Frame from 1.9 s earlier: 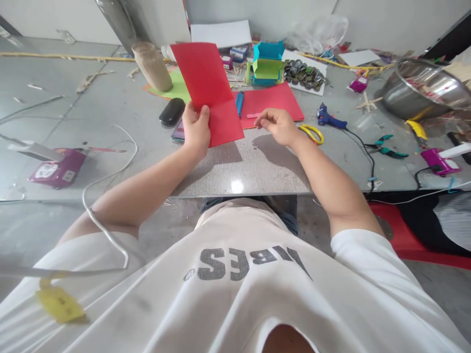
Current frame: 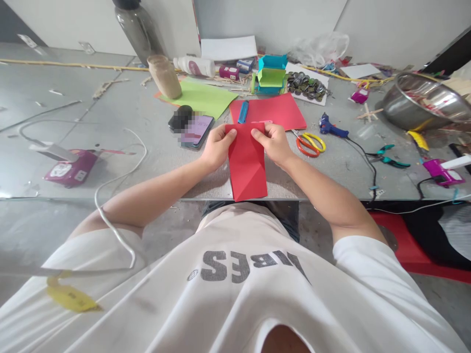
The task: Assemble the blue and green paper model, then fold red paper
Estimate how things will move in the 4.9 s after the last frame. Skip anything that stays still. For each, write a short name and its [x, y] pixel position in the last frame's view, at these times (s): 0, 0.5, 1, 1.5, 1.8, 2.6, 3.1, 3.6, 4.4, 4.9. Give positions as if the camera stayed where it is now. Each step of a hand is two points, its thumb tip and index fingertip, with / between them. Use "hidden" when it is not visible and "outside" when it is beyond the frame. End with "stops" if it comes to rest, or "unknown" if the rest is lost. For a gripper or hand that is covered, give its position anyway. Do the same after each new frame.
creased red paper strip: [247, 161] [248, 159] [249, 158] [248, 158] [251, 159] [254, 155] [249, 148] [245, 138] [240, 122] [230, 112]
left hand: [240, 128]/[235, 137] [239, 131]/[235, 131] [239, 131]/[232, 122] [238, 128]/[232, 124] [238, 130]/[233, 128] [238, 127]/[230, 128] [228, 118]/[222, 118] [225, 112]/[215, 109] [237, 126]/[230, 125] [226, 118]/[220, 119]
right hand: [244, 128]/[252, 137] [245, 129]/[250, 136] [248, 126]/[252, 134] [247, 126]/[253, 135] [251, 118]/[262, 136] [253, 114]/[270, 136] [252, 117]/[267, 138] [252, 119]/[264, 138] [249, 120]/[261, 141] [241, 136]/[252, 145]

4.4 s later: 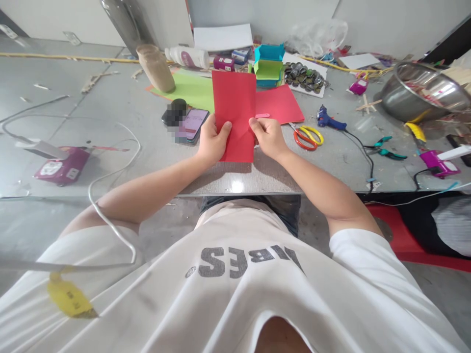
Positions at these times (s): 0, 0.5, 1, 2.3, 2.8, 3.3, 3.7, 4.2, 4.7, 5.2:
creased red paper strip: [235, 116] [224, 105] [215, 98] hidden [239, 132] [220, 107] [230, 115] [232, 122] [243, 123] [239, 122]
left hand: [232, 119]/[225, 118] [221, 111]/[214, 112] [215, 103]/[206, 106] unknown
right hand: [244, 113]/[257, 135] [237, 130]/[248, 139] [236, 130]/[247, 144] unknown

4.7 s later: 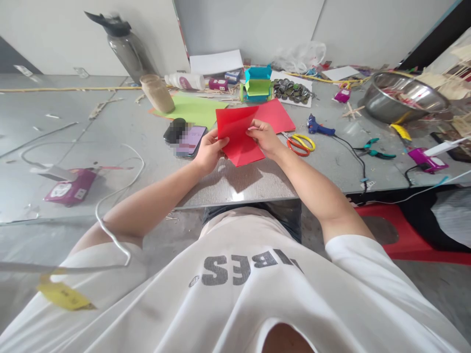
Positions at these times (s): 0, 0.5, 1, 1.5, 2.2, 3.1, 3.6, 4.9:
creased red paper strip: [238, 135] [236, 135] [237, 150] [247, 167] [243, 170] [246, 172] [249, 173] [251, 153]
left hand: [230, 138]/[227, 133] [227, 137]/[226, 133] [221, 132]/[206, 115] [238, 172]/[247, 161] [245, 179]/[242, 151] [245, 179]/[247, 155] [245, 183]/[249, 156] [251, 160]/[243, 167]
right hand: [239, 131]/[245, 129] [241, 134]/[242, 131] [237, 142]/[244, 148] [243, 156]/[243, 156] [245, 169]/[240, 159] [250, 185]/[238, 167] [260, 183]/[248, 166] [259, 121]/[271, 138]

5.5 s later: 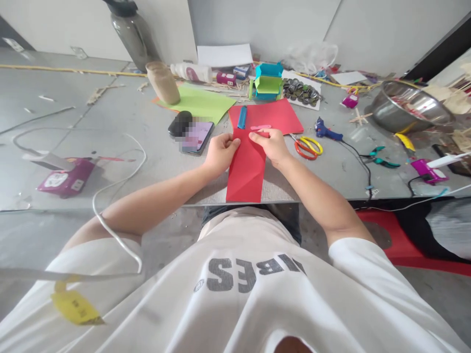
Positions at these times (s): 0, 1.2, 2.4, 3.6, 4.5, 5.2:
creased red paper strip: [247, 165] [240, 159] [233, 144] [227, 132] [215, 122] [243, 150]
left hand: [240, 139]/[238, 144] [229, 123]/[227, 132] [224, 120]/[221, 128] [220, 117]/[214, 121] [204, 106]/[199, 111] [240, 137]/[236, 134]
right hand: [244, 133]/[249, 134] [247, 122]/[260, 142] [241, 140]/[253, 148] [240, 143]/[248, 153] [241, 142]/[250, 153] [249, 133]/[251, 137]

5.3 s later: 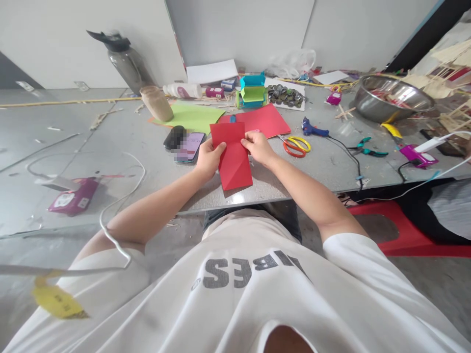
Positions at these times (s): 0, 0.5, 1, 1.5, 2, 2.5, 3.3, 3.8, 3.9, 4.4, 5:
creased red paper strip: [232, 155] [229, 152] [231, 149] [240, 154] [244, 152] [243, 162] [237, 159] [237, 163] [237, 163] [233, 163] [227, 166]
left hand: [226, 142]/[224, 141] [222, 135]/[219, 137] [224, 137]/[219, 137] [222, 144]/[219, 142] [219, 148]/[222, 145] [229, 148]/[226, 140] [230, 148]/[223, 142] [233, 153]/[229, 147] [233, 153]/[229, 147] [231, 151]/[226, 147] [234, 157]/[227, 152]
right hand: [238, 140]/[239, 143] [236, 142]/[239, 142] [238, 137]/[242, 139] [243, 132]/[246, 131] [241, 133]/[242, 127] [232, 148]/[234, 141] [235, 146]/[242, 143] [237, 155]/[243, 153] [238, 155]/[244, 152] [241, 160]/[239, 153] [236, 172]/[239, 168]

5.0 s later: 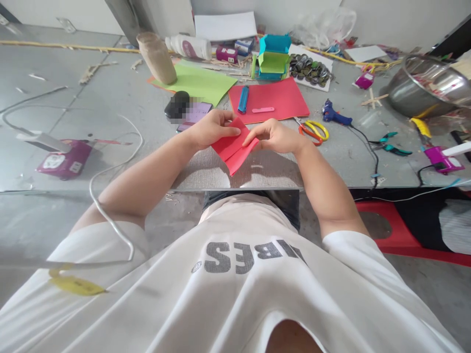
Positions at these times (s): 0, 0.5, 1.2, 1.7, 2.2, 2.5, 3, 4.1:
creased red paper strip: [235, 145] [239, 130] [240, 133] [242, 129] [244, 125] [243, 128] [243, 126] [245, 130]
left hand: [244, 136]/[237, 129] [242, 120]/[233, 114] [233, 136]/[242, 118] [244, 135]/[242, 102] [252, 133]/[250, 122] [254, 140]/[253, 129] [256, 139]/[253, 133] [253, 137]/[252, 141]
right hand: [246, 153]/[248, 149] [246, 129]/[248, 119] [246, 129]/[248, 123] [245, 115]/[254, 118] [248, 114]/[253, 115] [248, 116]/[252, 117] [247, 117]/[252, 117] [251, 111]/[252, 119]

